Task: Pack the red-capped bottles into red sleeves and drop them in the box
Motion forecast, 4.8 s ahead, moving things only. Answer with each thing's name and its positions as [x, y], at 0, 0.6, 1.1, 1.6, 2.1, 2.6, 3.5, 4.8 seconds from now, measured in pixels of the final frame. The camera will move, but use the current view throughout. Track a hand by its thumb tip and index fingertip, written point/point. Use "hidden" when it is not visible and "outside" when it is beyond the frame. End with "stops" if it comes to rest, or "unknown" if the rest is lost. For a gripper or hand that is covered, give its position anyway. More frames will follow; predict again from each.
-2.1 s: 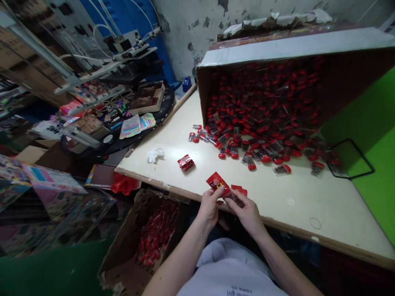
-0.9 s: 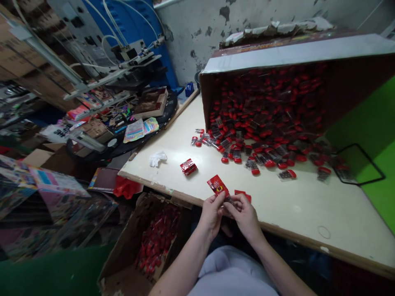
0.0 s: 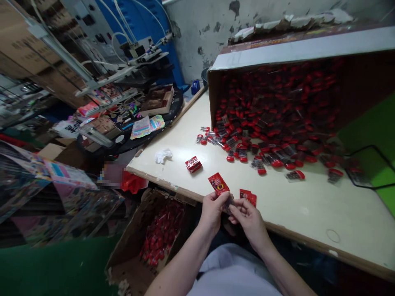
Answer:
red printed sleeve: [218, 184] [215, 181] [216, 183] [212, 186] [216, 185] [225, 190] hidden hidden
red-capped clear bottle: [228, 202] [224, 196] [223, 198] [221, 200] [224, 195] [231, 200] hidden hidden
red printed sleeve: hidden hidden hidden hidden hidden hidden [247, 198] [229, 187]
red-capped clear bottle: [260, 168] [260, 168] [260, 168] [260, 168] [260, 168] [260, 168] [259, 163] [257, 197]
left hand: [228, 192]/[230, 193] [221, 187]/[225, 189] [217, 187]/[223, 192] [217, 189]/[222, 193] [218, 187]/[224, 194] [228, 192]/[234, 195] [205, 195]/[203, 194] [229, 185]/[228, 191]
right hand: [231, 206]/[230, 205] [224, 200]/[225, 199] [225, 201]/[226, 200] [224, 204]/[227, 202] [224, 200]/[229, 197] [230, 204]/[234, 189] [255, 164]/[261, 160] [258, 202]/[259, 194]

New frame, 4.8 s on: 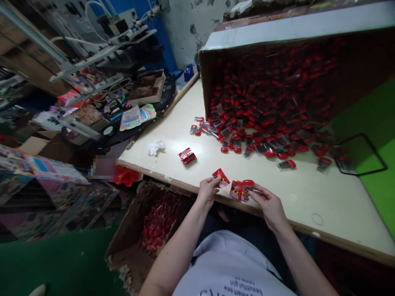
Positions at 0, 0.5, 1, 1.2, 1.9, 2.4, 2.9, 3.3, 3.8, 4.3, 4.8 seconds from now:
red printed sleeve: [221, 178] [217, 176] [219, 174] [219, 174] [219, 174] [218, 175] [222, 174] [221, 175] [221, 174] [221, 174] [217, 170]
red-capped clear bottle: [248, 187] [232, 190] [230, 190] [231, 191] [231, 189] [227, 190] [230, 189] [229, 191] [227, 191] [225, 191] [223, 186]
left hand: [222, 176]/[220, 182] [216, 171]/[218, 176] [218, 173]/[220, 175] [217, 172]/[220, 174] [218, 173]/[220, 175] [224, 178]/[227, 179] [227, 180]/[230, 181] [227, 180]/[230, 182] [227, 181]/[229, 181] [225, 182]/[227, 183] [222, 178]/[225, 180]
right hand: [250, 192]/[251, 184] [234, 195]/[234, 186] [233, 194]/[231, 187] [233, 194]/[231, 188] [232, 192]/[232, 186] [231, 193]/[230, 186] [231, 193]/[230, 186] [230, 194]/[229, 186] [229, 192]/[226, 185] [227, 191]/[225, 187] [226, 192]/[225, 190]

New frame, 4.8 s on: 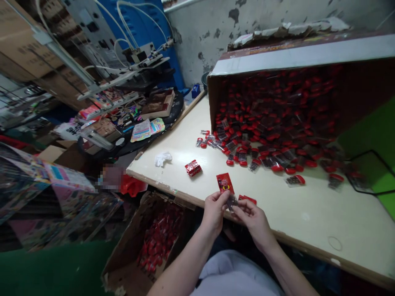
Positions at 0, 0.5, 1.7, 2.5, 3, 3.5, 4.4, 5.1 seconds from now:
red printed sleeve: [225, 184] [225, 190] [171, 201] hidden hidden hidden hidden hidden
red-capped clear bottle: [231, 201] [230, 202] [173, 207] hidden hidden hidden hidden hidden
red printed sleeve: hidden hidden [244, 205] [245, 207] [236, 203] [227, 190] [225, 187] [224, 188]
red-capped clear bottle: [255, 164] [255, 164] [255, 164] [256, 202] [248, 202] [252, 204] [239, 201] [240, 200]
left hand: [230, 192]/[233, 194] [226, 191]/[231, 195] [177, 205]/[176, 205] [244, 203]/[241, 206] [232, 200]/[236, 205] [228, 189]/[227, 195] [225, 185]/[226, 188] [229, 188]/[228, 189]
right hand: [234, 207]/[232, 204] [234, 210]/[238, 200] [251, 173]/[254, 172] [255, 207]/[257, 201] [246, 204]/[250, 201] [250, 209]/[251, 205] [236, 208]/[237, 206] [238, 207]/[238, 203]

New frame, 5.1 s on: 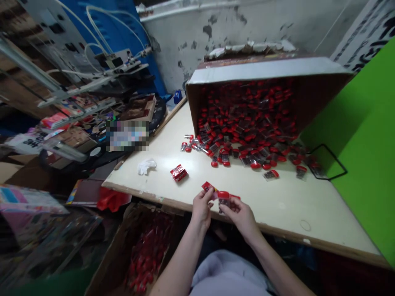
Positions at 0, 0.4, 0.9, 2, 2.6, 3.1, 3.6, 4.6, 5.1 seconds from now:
red printed sleeve: [209, 190] [209, 189] [211, 190] [217, 188] [214, 192] [213, 190] [210, 192] [200, 191] [202, 194]
red-capped clear bottle: [223, 200] [225, 202] [224, 202] [223, 204] [220, 207] [218, 207] [216, 206] [207, 206] [209, 207]
left hand: [214, 189]/[213, 190] [210, 186]/[210, 189] [212, 187]/[213, 189] [221, 194]/[225, 196] [218, 196]/[222, 199] [215, 197]/[221, 200] [215, 198]/[217, 200] [204, 195]/[208, 197] [205, 196]/[210, 200]
right hand: [222, 206]/[223, 203] [223, 209]/[223, 203] [222, 207]/[223, 203] [222, 208]/[221, 205] [221, 212]/[218, 208] [217, 211]/[217, 206] [216, 210]/[221, 207] [210, 212]/[214, 204] [215, 215]/[213, 205]

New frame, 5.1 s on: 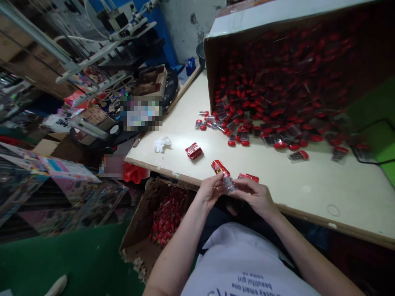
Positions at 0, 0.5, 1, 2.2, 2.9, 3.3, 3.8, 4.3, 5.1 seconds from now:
red printed sleeve: [220, 170] [221, 168] [221, 168] [221, 170] [224, 171] [224, 172] [153, 196] hidden hidden
clear bottle with red flip cap: hidden hidden hidden hidden hidden hidden [247, 134] [257, 154] [252, 141]
left hand: [223, 173]/[227, 176] [225, 171]/[227, 174] [227, 171]/[229, 176] [226, 171]/[230, 176] [230, 175]/[234, 178] [230, 175]/[233, 178] [162, 198]/[162, 200] [200, 180]/[200, 178] [218, 176]/[215, 173]
right hand: [233, 191]/[231, 182] [235, 189]/[234, 178] [236, 187]/[235, 178] [235, 190]/[235, 179] [234, 183]/[238, 180] [232, 183]/[237, 181] [243, 136]/[248, 130] [257, 151]/[263, 146] [247, 143]/[246, 136]

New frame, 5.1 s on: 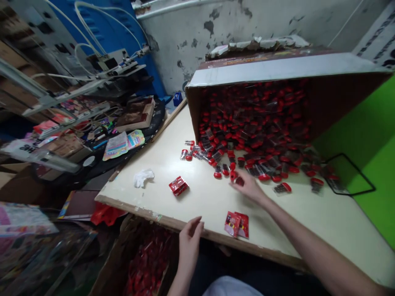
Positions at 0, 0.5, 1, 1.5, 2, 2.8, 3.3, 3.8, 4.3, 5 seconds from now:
clear bottle with red flip cap: [237, 178] [215, 214] [216, 229] [217, 229] [217, 210] [195, 201] stops
left hand: [203, 224]/[201, 217] [216, 227]/[217, 218] [209, 233]/[222, 225] [215, 247]/[223, 227] [218, 230]/[225, 220] [199, 204]/[198, 199] stops
right hand: [231, 181]/[230, 172] [216, 220]/[217, 210] [221, 209]/[219, 190] [224, 207]/[222, 187] [224, 189]/[222, 176] [216, 169]/[216, 158] [245, 180]/[244, 171] [246, 160]/[251, 154] [259, 166]/[258, 165] [254, 151]/[256, 151]

